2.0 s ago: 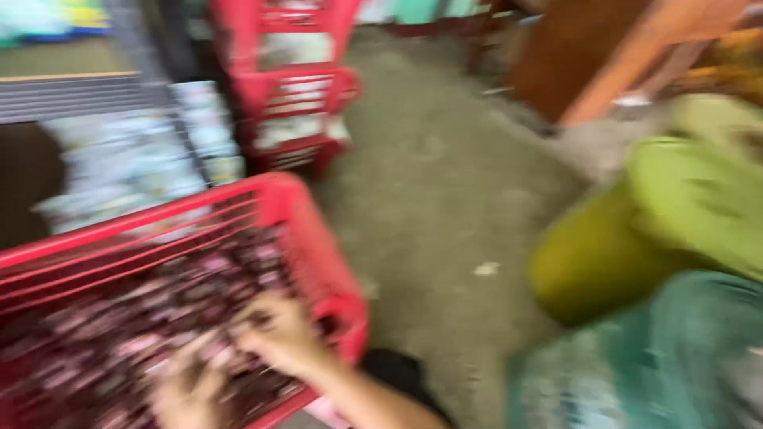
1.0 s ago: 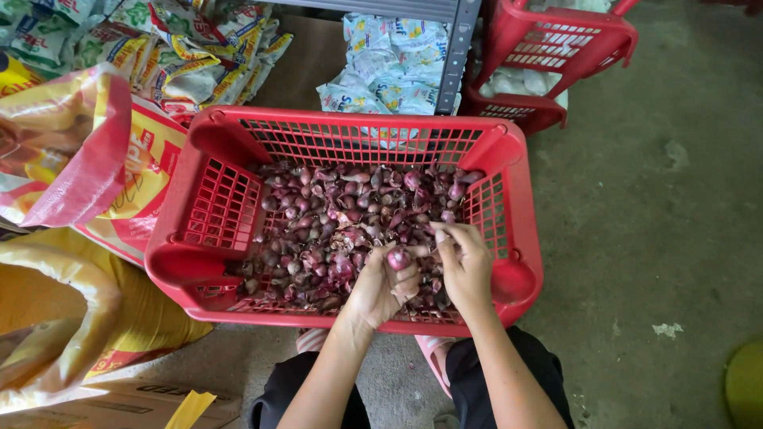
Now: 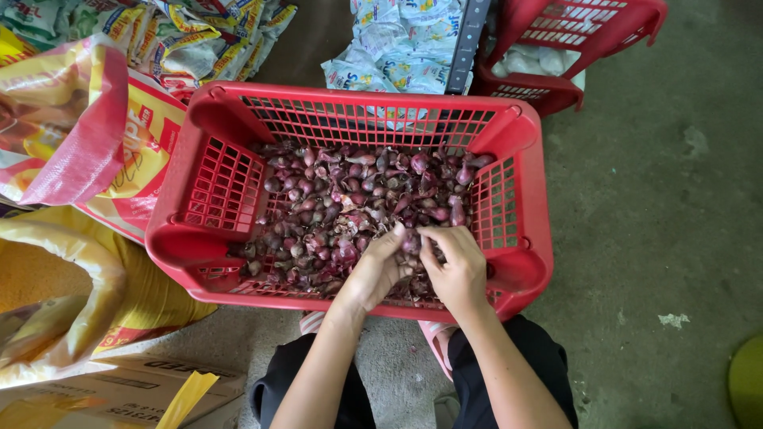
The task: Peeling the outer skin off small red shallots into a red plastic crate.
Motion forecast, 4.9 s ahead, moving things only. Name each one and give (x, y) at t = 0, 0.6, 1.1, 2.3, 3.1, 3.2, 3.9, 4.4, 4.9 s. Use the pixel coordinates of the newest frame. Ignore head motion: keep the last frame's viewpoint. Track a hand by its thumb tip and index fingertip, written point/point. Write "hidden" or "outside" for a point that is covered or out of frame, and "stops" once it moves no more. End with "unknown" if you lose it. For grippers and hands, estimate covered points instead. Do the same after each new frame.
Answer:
small red shallot: (410, 243) (407, 239) (404, 240) (404, 228) (405, 243) (406, 243) (401, 231) stops
left hand: (399, 219)/(422, 233) (411, 238)/(401, 224) (397, 233)/(406, 221) (397, 225)/(397, 218) (407, 238)/(407, 232) (408, 239)/(407, 233) (385, 219)/(389, 217) (388, 219)/(391, 222) (387, 218)/(390, 224)
right hand: (426, 235)/(418, 231) (427, 237)/(419, 233) (438, 231)/(433, 226) (434, 238)/(420, 227) (410, 250)/(407, 227) (410, 250)/(406, 228) (423, 228)/(418, 213) (419, 235)/(417, 225) (413, 236)/(420, 226)

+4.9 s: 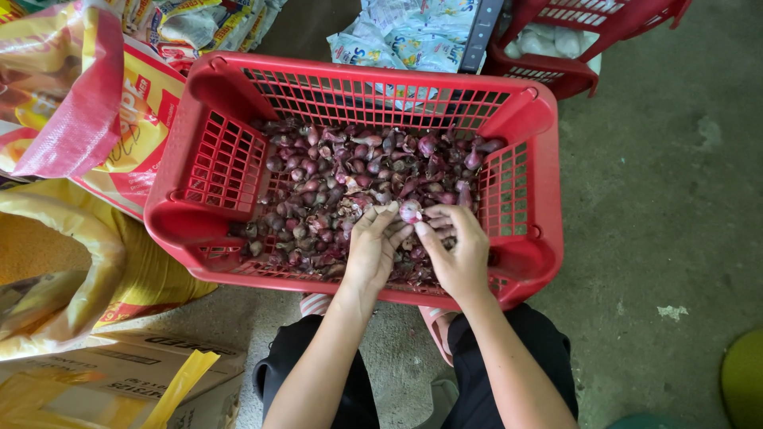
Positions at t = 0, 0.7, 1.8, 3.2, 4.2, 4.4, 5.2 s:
right hand: (420, 221)/(428, 211) (429, 217)/(421, 199) (426, 227)/(419, 216) (423, 232)/(419, 215) (422, 220)/(419, 234) stops

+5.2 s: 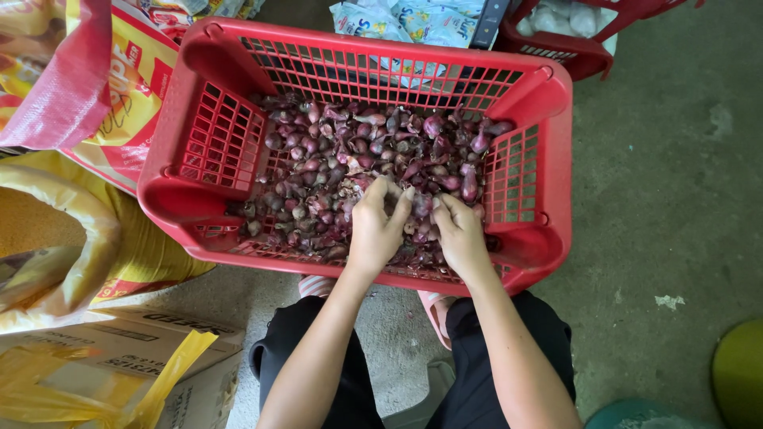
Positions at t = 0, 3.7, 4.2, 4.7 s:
small dark red shallot: hidden hidden (299, 139) (388, 166)
right hand: (430, 198)/(425, 221) (299, 150)/(296, 135) (298, 150)/(300, 130) (383, 171)/(379, 151)

